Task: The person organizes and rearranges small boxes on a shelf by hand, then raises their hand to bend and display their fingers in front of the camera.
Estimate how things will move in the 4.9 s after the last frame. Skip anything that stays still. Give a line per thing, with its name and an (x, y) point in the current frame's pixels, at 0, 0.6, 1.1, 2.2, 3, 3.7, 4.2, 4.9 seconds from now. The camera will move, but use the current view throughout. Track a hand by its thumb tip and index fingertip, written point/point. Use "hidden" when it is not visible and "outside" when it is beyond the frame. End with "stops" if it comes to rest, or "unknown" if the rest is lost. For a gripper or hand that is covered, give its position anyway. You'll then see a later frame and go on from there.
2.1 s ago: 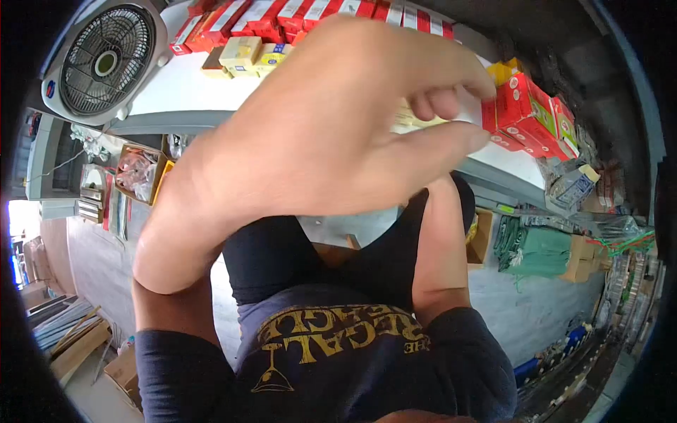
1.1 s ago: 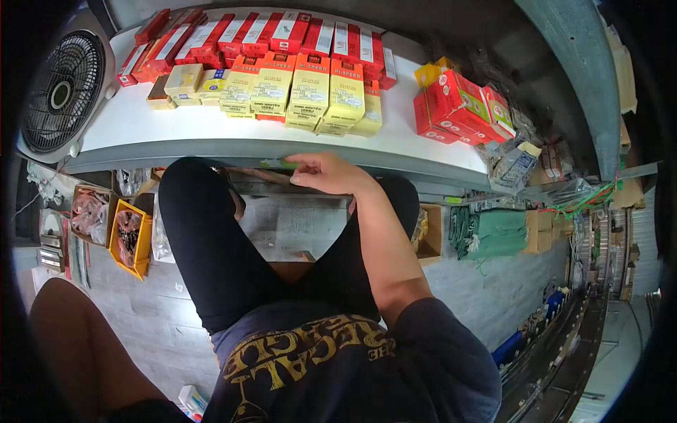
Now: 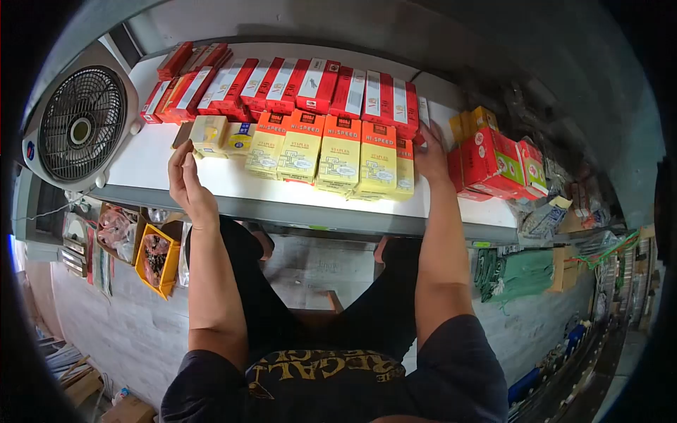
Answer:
slim red box with white label: (423, 114) (425, 113) (425, 115) (438, 114) (443, 116) stops
left hand: (186, 156)/(188, 143) (187, 152)/(192, 141) (197, 152)/(204, 142) (211, 152)/(221, 146) (211, 152)/(223, 146) (215, 151)/(227, 147) (217, 150)/(227, 147) (224, 156)/(233, 152)
right hand: (411, 142)/(421, 117) (424, 141)/(424, 114) (414, 129)/(435, 108) (417, 132)/(427, 108) (420, 133)/(427, 128) (433, 137)/(428, 129) (439, 130)/(446, 111) (439, 132)/(447, 119)

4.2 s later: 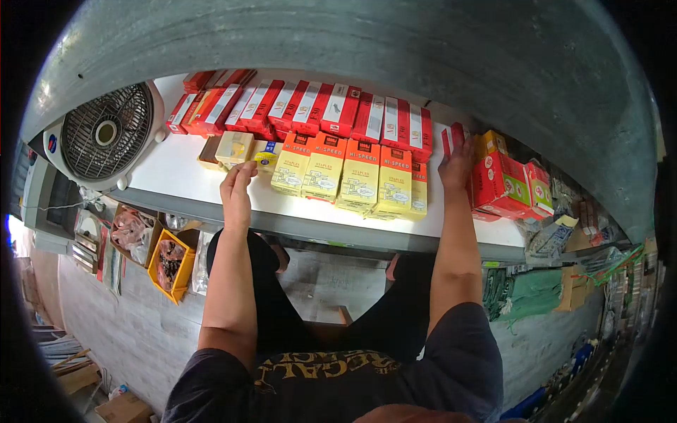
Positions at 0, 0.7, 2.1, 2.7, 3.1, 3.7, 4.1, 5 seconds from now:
right hand: (451, 154)/(458, 136) (451, 156)/(459, 143) (449, 138)/(463, 121) (437, 149)/(447, 136) (414, 137)/(425, 129) (417, 130)/(424, 118) (415, 128)/(428, 116) (453, 150)/(457, 126)

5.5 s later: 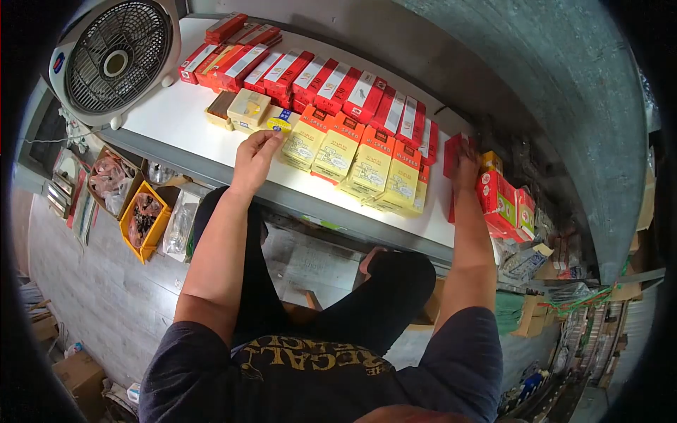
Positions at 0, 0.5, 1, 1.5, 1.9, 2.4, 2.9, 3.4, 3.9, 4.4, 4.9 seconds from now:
slim red box with white label: (429, 139) (432, 131) (433, 134) (471, 136) (470, 143) (474, 144) (473, 150) stops
right hand: (456, 153)/(459, 139) (429, 138)/(427, 128) (421, 140)/(436, 131) (462, 143)/(471, 145) (467, 155)/(470, 140) (468, 152)/(470, 133) (423, 150)/(425, 151) (433, 151)/(429, 152) (420, 140)/(431, 132) (430, 152)/(440, 152) (410, 147)/(417, 140)

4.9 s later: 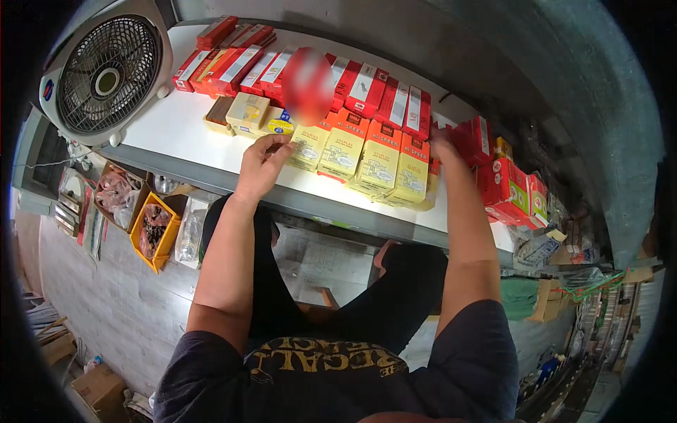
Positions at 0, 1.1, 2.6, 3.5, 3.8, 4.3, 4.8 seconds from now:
slim red box with white label: (418, 113) (418, 113) (418, 113) (418, 113) (418, 113) (425, 108) (409, 96)
left hand: (290, 145)/(289, 142) (289, 146)/(286, 141) (292, 152)/(289, 144) (286, 145)/(281, 135) (318, 158)/(307, 138) (444, 135)/(437, 100) (429, 114)/(419, 96)
right hand: (417, 138)/(423, 130) (438, 129)/(448, 127) (439, 142)/(442, 121) (453, 156)/(454, 148) (454, 181)/(455, 172) (487, 192)/(483, 182) (481, 187)/(479, 178)

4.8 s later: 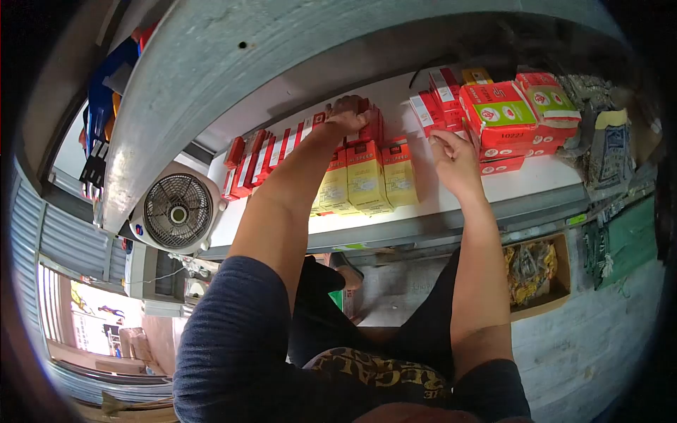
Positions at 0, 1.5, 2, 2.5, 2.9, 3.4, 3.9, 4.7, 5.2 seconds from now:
slim red box with white label: (363, 110) (430, 97) (430, 96) (437, 94) (430, 101) (430, 101) (430, 101) (430, 101) hidden
slim red box with white label: (362, 122) (362, 122) (362, 122) (362, 122) (362, 122) (371, 125) (377, 117) (423, 96) (430, 97)
left hand: (373, 114)/(364, 105) (431, 93)/(417, 89) (432, 107)/(434, 106) (429, 134)/(422, 117) (426, 117)/(418, 109) (387, 121)/(378, 108) (389, 118)/(383, 102) (425, 82)/(422, 77) (431, 85)/(415, 79)
right hand: (432, 141)/(432, 133) (425, 181)/(429, 173) (436, 168)/(446, 146) (442, 173)/(450, 150) (425, 168)/(433, 152) (424, 175)/(430, 161) (428, 178)/(435, 157) (428, 182)/(435, 158) (423, 153)/(441, 129)

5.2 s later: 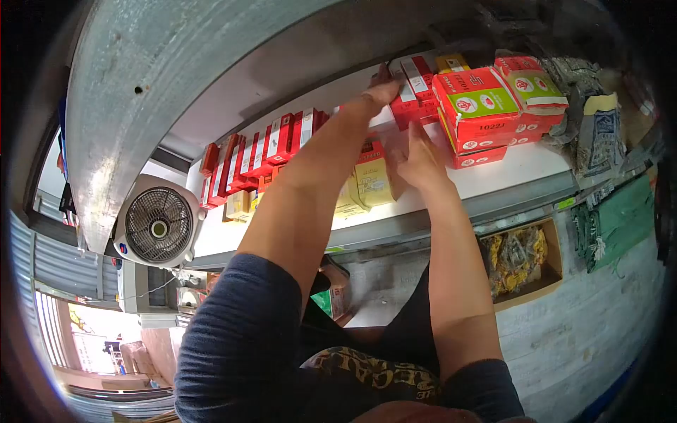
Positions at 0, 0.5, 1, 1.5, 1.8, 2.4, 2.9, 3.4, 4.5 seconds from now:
slim red box with white label: hidden (340, 126) (345, 126) (359, 127) (360, 122) (366, 116) (380, 114) (376, 109) (376, 109)
left hand: (402, 75)/(386, 70) (352, 114)/(341, 97) (354, 123)/(345, 111) (364, 130)/(361, 114) (363, 132)/(357, 115) (376, 99)/(369, 98) (385, 102)/(383, 115) (335, 93)/(330, 88) (251, 247)/(248, 243)
right hand: (396, 150)/(415, 122) (392, 140)/(417, 112) (412, 143)/(431, 114) (409, 149)/(424, 119) (408, 152)/(421, 123) (408, 160)/(420, 129) (401, 162)/(409, 131) (406, 162)/(416, 132) (360, 165)/(363, 142)

